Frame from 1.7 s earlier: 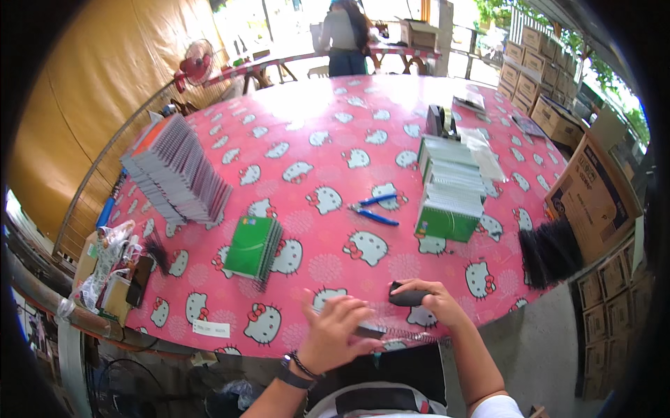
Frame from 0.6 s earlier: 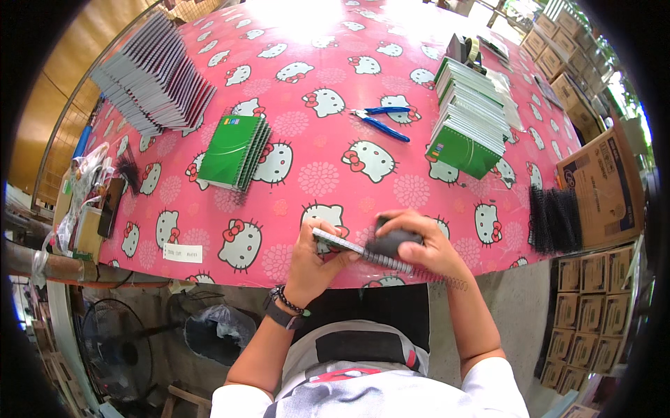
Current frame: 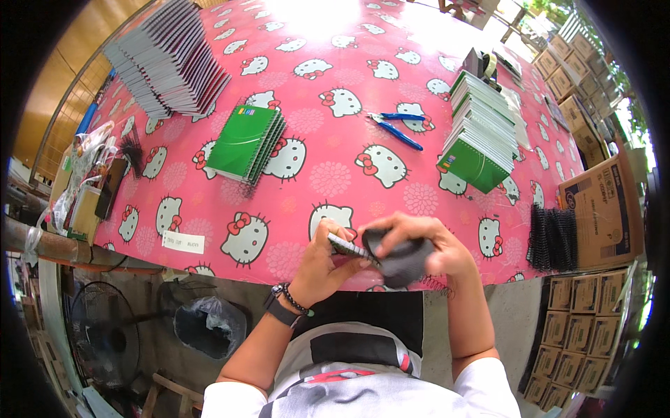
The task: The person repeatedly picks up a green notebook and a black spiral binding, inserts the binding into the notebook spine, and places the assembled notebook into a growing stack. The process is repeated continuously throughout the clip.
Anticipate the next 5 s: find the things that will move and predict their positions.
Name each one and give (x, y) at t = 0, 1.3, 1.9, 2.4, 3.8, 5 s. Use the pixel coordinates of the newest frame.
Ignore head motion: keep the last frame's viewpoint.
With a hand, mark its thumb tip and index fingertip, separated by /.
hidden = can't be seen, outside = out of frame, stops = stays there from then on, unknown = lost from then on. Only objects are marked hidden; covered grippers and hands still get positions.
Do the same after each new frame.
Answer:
black curved rubber pad: (402, 259) hidden (380, 237) (353, 191) (362, 187) (362, 187)
green notebook: (353, 251) (374, 229) (340, 193) (238, 138) stops
green notebook: (472, 167) (472, 167) (472, 167) (472, 167) (385, 237) (363, 234)
black spiral binding coil: (382, 265) (378, 227) (346, 173) (254, 144) stops
left hand: (366, 262)/(345, 237) (380, 233)/(384, 216) (312, 184)/(299, 168) (217, 151)/(212, 137) (379, 244)/(404, 232) (368, 236)/(382, 225)
right hand: (399, 265)/(383, 239) (380, 246)/(394, 222) (360, 232)/(383, 148) (366, 210)/(353, 168) (506, 207)/(505, 203) (425, 231)/(423, 211)

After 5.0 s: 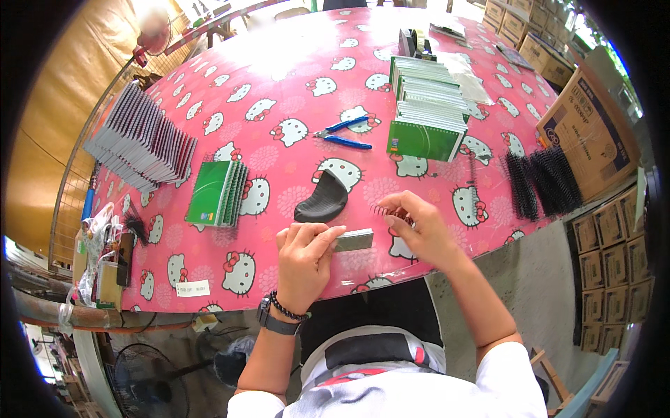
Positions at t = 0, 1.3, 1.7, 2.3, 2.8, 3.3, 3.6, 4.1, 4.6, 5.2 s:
black curved rubber pad: (323, 200) (323, 200) (323, 200) (323, 200) (323, 200) (360, 218) (374, 242) (377, 237) (385, 227) (350, 233)
green notebook: (340, 241) (326, 246) (316, 249) (312, 250) (314, 258) (319, 262) (336, 245) (340, 234) (342, 241) (338, 256)
black spiral binding coil: (389, 212) (390, 232) (385, 235) (372, 244) (388, 262) (388, 271) (378, 256) (382, 250) (374, 256) (365, 258)
left hand: (334, 242)/(342, 228) (368, 244)/(346, 235) (366, 246)/(353, 229) (368, 252)/(354, 225) (362, 266)/(361, 254) (361, 269)/(349, 259) (355, 259)/(342, 252) (360, 253)/(346, 244) (344, 251)/(287, 213) (338, 261)/(307, 243)
right hand: (389, 221)/(380, 203) (380, 239)/(372, 223) (379, 244)/(370, 232) (379, 254)/(367, 231) (360, 226)/(353, 198) (364, 231)/(357, 209) (388, 239)/(371, 239) (408, 222)/(375, 234) (390, 225)/(378, 232) (353, 242)/(350, 229)

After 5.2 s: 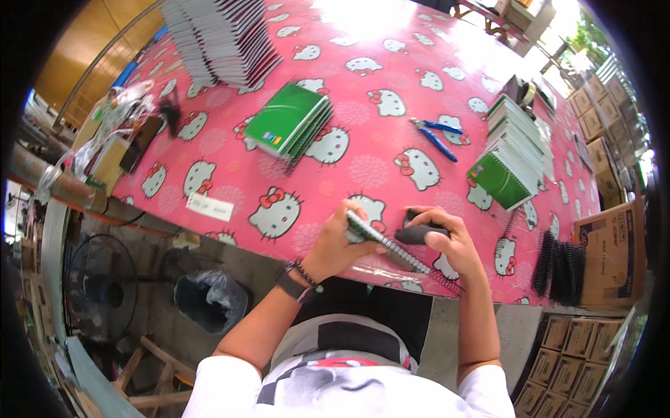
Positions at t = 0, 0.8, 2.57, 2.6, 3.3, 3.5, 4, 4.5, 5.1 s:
black curved rubber pad: (419, 232) (403, 229) (418, 194) (418, 194) (384, 188) (382, 168) (391, 161) stops
green notebook: (382, 243) (391, 243) (407, 258) (406, 257) (291, 115) (302, 113) (289, 112) stops
green notebook: (497, 182) (497, 182) (497, 182) (497, 182) (497, 182) (497, 182) (497, 174) (395, 234) (411, 247)
black spiral binding coil: (410, 259) (416, 253) (406, 238) (406, 235) (308, 124) (317, 123) (306, 124) stops
left hand: (384, 249)/(361, 217) (385, 246)/(363, 214) (404, 239)/(393, 211) (403, 237)/(392, 208) (290, 104)/(276, 90) (315, 134)/(281, 90) (301, 148)/(274, 86) (378, 236)/(374, 208) (406, 252)/(426, 247)
right hand: (423, 242)/(412, 226) (414, 232)/(395, 220) (411, 242)/(416, 230) (411, 241)/(415, 228) (376, 208)/(389, 165) (366, 189)/(384, 145) (507, 172)/(512, 165) (417, 242)/(426, 230) (516, 206)/(521, 206)

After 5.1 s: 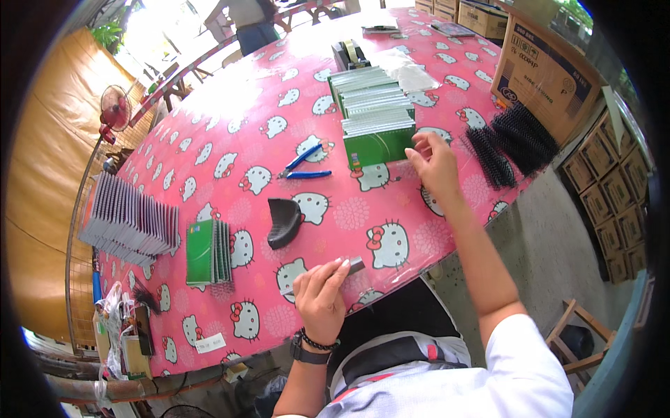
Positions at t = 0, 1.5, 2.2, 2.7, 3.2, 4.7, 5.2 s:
black curved rubber pad: (284, 223) (284, 223) (294, 216) (324, 218) (361, 255) (313, 248) (310, 227)
green notebook: (335, 274) (282, 296) (289, 296) (296, 295) (304, 292) (313, 285) (303, 283)
black spiral binding coil: (422, 157) (363, 269) (368, 262) (358, 267) (369, 273) (338, 271) (310, 267)
left hand: (337, 279)/(346, 264) (351, 278)/(343, 267) (361, 264)/(349, 255) (361, 267)/(341, 257) (350, 273)/(335, 269) (328, 280)/(302, 271) (323, 269)/(302, 262)
right hand: (409, 149)/(414, 144) (362, 268)/(333, 251) (308, 232)/(290, 208) (335, 227)/(328, 210) (377, 246)/(364, 252) (318, 258)/(315, 239) (307, 270)/(296, 241)

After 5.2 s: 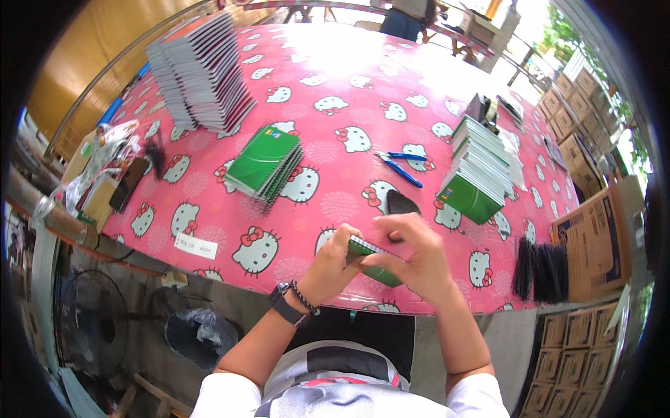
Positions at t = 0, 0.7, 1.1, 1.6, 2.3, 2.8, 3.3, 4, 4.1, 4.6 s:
green notebook: (377, 262) (373, 266) (340, 243) (267, 154) (254, 155) (259, 149) stops
green notebook: (469, 200) (469, 200) (469, 200) (469, 200) (469, 200) (469, 200) (474, 192) (381, 270) (371, 265) (364, 257)
black spiral binding coil: (377, 251) (366, 254) (330, 229) (285, 164) (272, 161) (276, 156) stops
left hand: (368, 257)/(357, 239) (367, 257)/(356, 246) (340, 230)/(322, 218) (243, 166)/(232, 156) (227, 159)/(231, 150) (201, 156)/(214, 150) (308, 153)/(265, 101) (381, 273)/(396, 267) (371, 271)/(392, 264) (372, 264)/(391, 256)
right hand: (371, 251)/(380, 220) (371, 256)/(377, 246) (341, 232)/(339, 220) (310, 138)/(312, 133) (275, 129)/(273, 128) (372, 129)/(370, 119) (486, 188)/(495, 182) (430, 271)/(436, 259) (499, 242)/(498, 241) (543, 240)/(539, 234)

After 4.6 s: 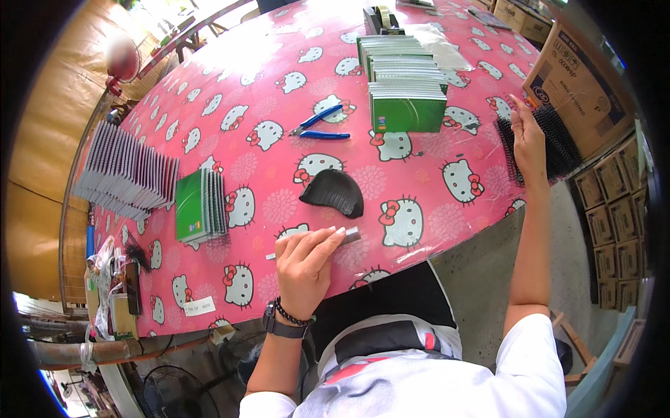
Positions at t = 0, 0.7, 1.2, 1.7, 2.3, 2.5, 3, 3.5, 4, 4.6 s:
black curved rubber pad: (334, 192) (334, 192) (334, 192) (331, 204) (362, 236) (360, 234) (345, 227) (335, 215) (303, 236) (337, 175)
green notebook: (319, 243) (320, 247) (311, 254) (308, 250) (320, 254) (322, 250) (318, 250) (349, 240) (347, 238) (333, 234)
black spiral binding coil: hidden (383, 229) (394, 251) (383, 253) (384, 257) (383, 255) (350, 256) (361, 234) (353, 233) (320, 220)
left hand: (328, 247)/(340, 230) (337, 247)/(341, 238) (359, 260)/(350, 245) (358, 260)/(353, 247) (339, 261)/(327, 252) (337, 259)/(328, 249) (331, 253)/(275, 222) (335, 248)/(315, 239) (333, 243)/(313, 234) (326, 229)/(312, 222)
right hand: (513, 112)/(507, 107) (382, 239)/(371, 227) (368, 225)/(351, 209) (352, 226)/(320, 201) (380, 249)/(361, 235) (368, 250)/(359, 230) (357, 234)/(347, 222) (342, 219)/(342, 212) (327, 232)/(316, 227) (325, 229)/(321, 206)

